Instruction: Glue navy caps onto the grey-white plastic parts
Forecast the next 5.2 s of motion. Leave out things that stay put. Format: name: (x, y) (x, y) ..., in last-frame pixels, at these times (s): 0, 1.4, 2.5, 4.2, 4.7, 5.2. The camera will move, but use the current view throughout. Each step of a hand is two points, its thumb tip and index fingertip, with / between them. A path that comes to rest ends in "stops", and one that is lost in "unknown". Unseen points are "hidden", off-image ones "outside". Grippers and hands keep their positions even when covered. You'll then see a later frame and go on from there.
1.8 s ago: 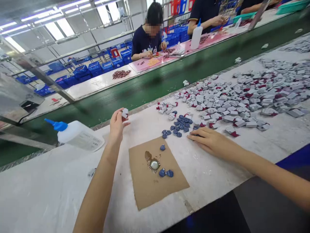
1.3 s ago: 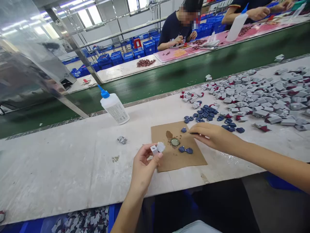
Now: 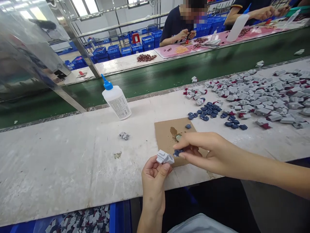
grey-white plastic part: (194, 79) (194, 79) (194, 79) (194, 79) (141, 82) (146, 103)
navy cap: hidden (212, 118) (185, 132) hidden hidden hidden
navy cap: hidden hidden hidden hidden (235, 120) (206, 120)
left hand: (169, 161)/(164, 155) (158, 131)/(153, 120) (161, 129)/(156, 124) unknown
right hand: (183, 154)/(177, 153) (209, 117)/(202, 116) (188, 133)/(180, 131) (219, 122)/(220, 116) (230, 120)/(233, 118) (210, 121)/(202, 119)

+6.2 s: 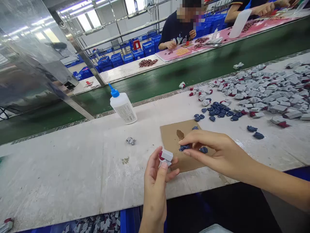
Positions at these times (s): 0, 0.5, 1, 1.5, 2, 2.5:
grey-white plastic part: (166, 157) (166, 159) (162, 158) (164, 162) (166, 163) (158, 157)
navy cap: (185, 148) (186, 150) (183, 160) (177, 163) (176, 166) (188, 158)
left hand: (164, 159)/(162, 151) (170, 161)/(164, 156) (160, 160)/(160, 159) (162, 165)/(160, 164) (165, 166)/(164, 169) (154, 158)/(154, 146)
right hand: (188, 150)/(181, 147) (186, 153)/(183, 149) (184, 163)/(181, 160) (176, 164)/(176, 164) (175, 170)/(181, 170) (188, 160)/(189, 158)

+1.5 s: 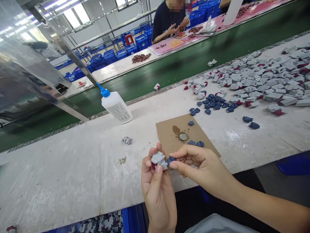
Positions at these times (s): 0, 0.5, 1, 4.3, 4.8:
grey-white plastic part: (158, 161) (161, 162) (152, 157) hidden hidden
grey-white plastic part: (157, 87) (157, 87) (157, 87) hidden (133, 165)
navy cap: (171, 161) (170, 164) (180, 156) hidden hidden
navy cap: (248, 119) (248, 119) (248, 119) (230, 124) (208, 134)
left hand: (156, 164)/(153, 164) (159, 165)/(157, 169) (148, 158)/(147, 145) unknown
right hand: (169, 163)/(170, 162) (168, 169)/(175, 168) (180, 158)/(182, 156) (228, 126)/(224, 126) (208, 136)/(204, 133)

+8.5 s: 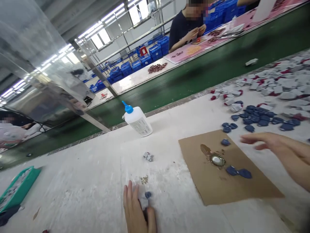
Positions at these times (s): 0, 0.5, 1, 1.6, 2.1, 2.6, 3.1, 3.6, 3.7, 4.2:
grey-white plastic part: hidden hidden (109, 149) (190, 197) (196, 194) (205, 196) (209, 206) (215, 213) (219, 216) (163, 176)
navy cap: outside outside outside outside (240, 152) (218, 162) (222, 188) (228, 205) (231, 208) (160, 170)

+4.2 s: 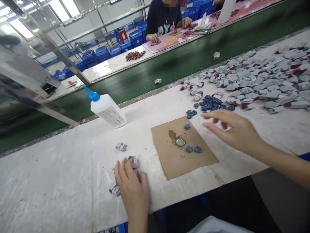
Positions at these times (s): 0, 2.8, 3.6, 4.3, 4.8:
grey-white plastic part: (133, 163) (112, 177) stops
grey-white plastic part: (158, 81) (160, 187) (169, 187) (180, 195) (130, 167)
navy cap: hidden hidden (178, 142) (185, 181) hidden
left hand: (140, 171)/(134, 159) (160, 187)/(153, 177) (179, 184)/(170, 179) (194, 196)/(182, 192) (134, 166)/(129, 157)

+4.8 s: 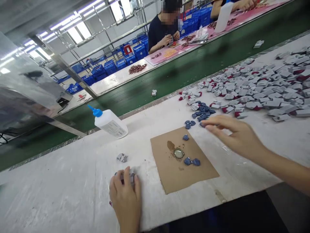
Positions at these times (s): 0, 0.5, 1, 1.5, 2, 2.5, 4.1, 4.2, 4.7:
grey-white plastic part: (130, 178) (126, 178) (122, 178) (116, 179) stops
grey-white plastic part: (154, 93) (154, 93) (152, 102) (153, 184) (149, 200) (162, 201) hidden hidden (115, 164)
grey-white plastic part: (122, 157) (122, 157) (122, 157) (122, 157) (122, 157) (122, 157) (122, 158) (124, 158) (154, 171)
navy cap: hidden hidden (215, 121) (217, 121) (176, 157) (174, 187) hidden hidden hidden
left hand: (133, 177)/(129, 168) (151, 100)/(145, 92) (147, 101)/(149, 99) (155, 180)/(146, 173) (157, 193)/(150, 183) (172, 197)/(163, 187) (124, 162)/(122, 153) (128, 158)/(126, 154) (152, 164)/(157, 170)
right hand: (206, 126)/(200, 124) (228, 111)/(229, 104) (216, 123)/(211, 121) (218, 123)/(214, 124) (177, 155)/(175, 156) (174, 193)/(171, 186) unknown

